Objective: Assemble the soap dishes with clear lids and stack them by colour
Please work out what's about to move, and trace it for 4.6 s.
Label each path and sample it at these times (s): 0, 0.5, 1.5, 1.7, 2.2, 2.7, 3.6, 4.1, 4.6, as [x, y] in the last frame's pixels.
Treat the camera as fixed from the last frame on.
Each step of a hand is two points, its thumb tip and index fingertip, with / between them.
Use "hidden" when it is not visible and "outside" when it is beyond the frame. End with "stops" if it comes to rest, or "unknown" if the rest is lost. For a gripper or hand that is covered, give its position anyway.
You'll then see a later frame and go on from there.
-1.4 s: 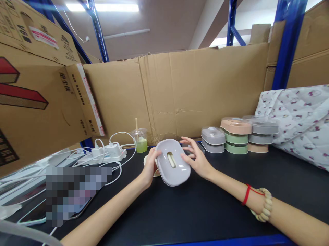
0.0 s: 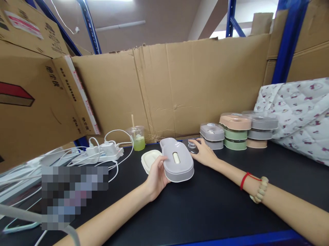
lavender soap dish with cream insert: [178, 163] [176, 160] [170, 153] [170, 149] [212, 123] [213, 124] stops
clear plastic lid: [194, 146] [177, 153] [170, 147] [171, 143] [212, 118] [213, 119] stops
cream soap dish tray: [151, 161] [151, 161] [151, 161] [151, 161] [151, 161] [151, 161] [169, 164] [168, 162] [165, 162]
lavender slotted soap dish shell: [167, 143] [167, 143] [167, 143] [167, 143] [167, 143] [167, 143] [167, 143] [176, 144] [179, 149]
left hand: [168, 159]/[176, 156] [165, 151]/[176, 149] [162, 149]/[169, 145] [165, 147]/[171, 145] [169, 153]/[170, 150] [174, 159]/[172, 158] [162, 163]/[154, 154] [157, 159]/[159, 153] [157, 160]/[159, 158]
right hand: [188, 152]/[189, 141] [174, 161]/[171, 144] [180, 165]/[168, 147] [183, 155]/[172, 144] [213, 129]/[207, 115] [210, 130]/[211, 119] [181, 159]/[178, 146] [184, 158]/[179, 150] [184, 156]/[176, 151]

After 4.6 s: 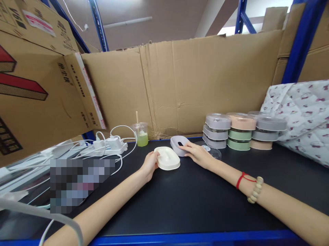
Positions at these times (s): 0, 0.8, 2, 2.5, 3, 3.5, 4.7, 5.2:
lavender slotted soap dish shell: [180, 146] [167, 154] [168, 156] [174, 158] [174, 157] [177, 155] [178, 150] [189, 147]
clear plastic lid: [211, 152] [211, 152] [188, 152] [177, 151] [175, 151] [176, 150] [177, 145] [189, 142]
left hand: [159, 156]/[161, 154] [160, 150]/[163, 147] [161, 153]/[167, 150] [168, 150]/[175, 149] [170, 148]/[178, 148] [170, 151]/[179, 150] [169, 149]/[173, 150] [167, 156]/[163, 149]
right hand: [186, 154]/[178, 148] [175, 156]/[174, 141] [186, 163]/[184, 147] [177, 152]/[175, 144] [174, 158]/[172, 147] [177, 149]/[178, 143] [178, 158]/[183, 137] [187, 148]/[193, 140]

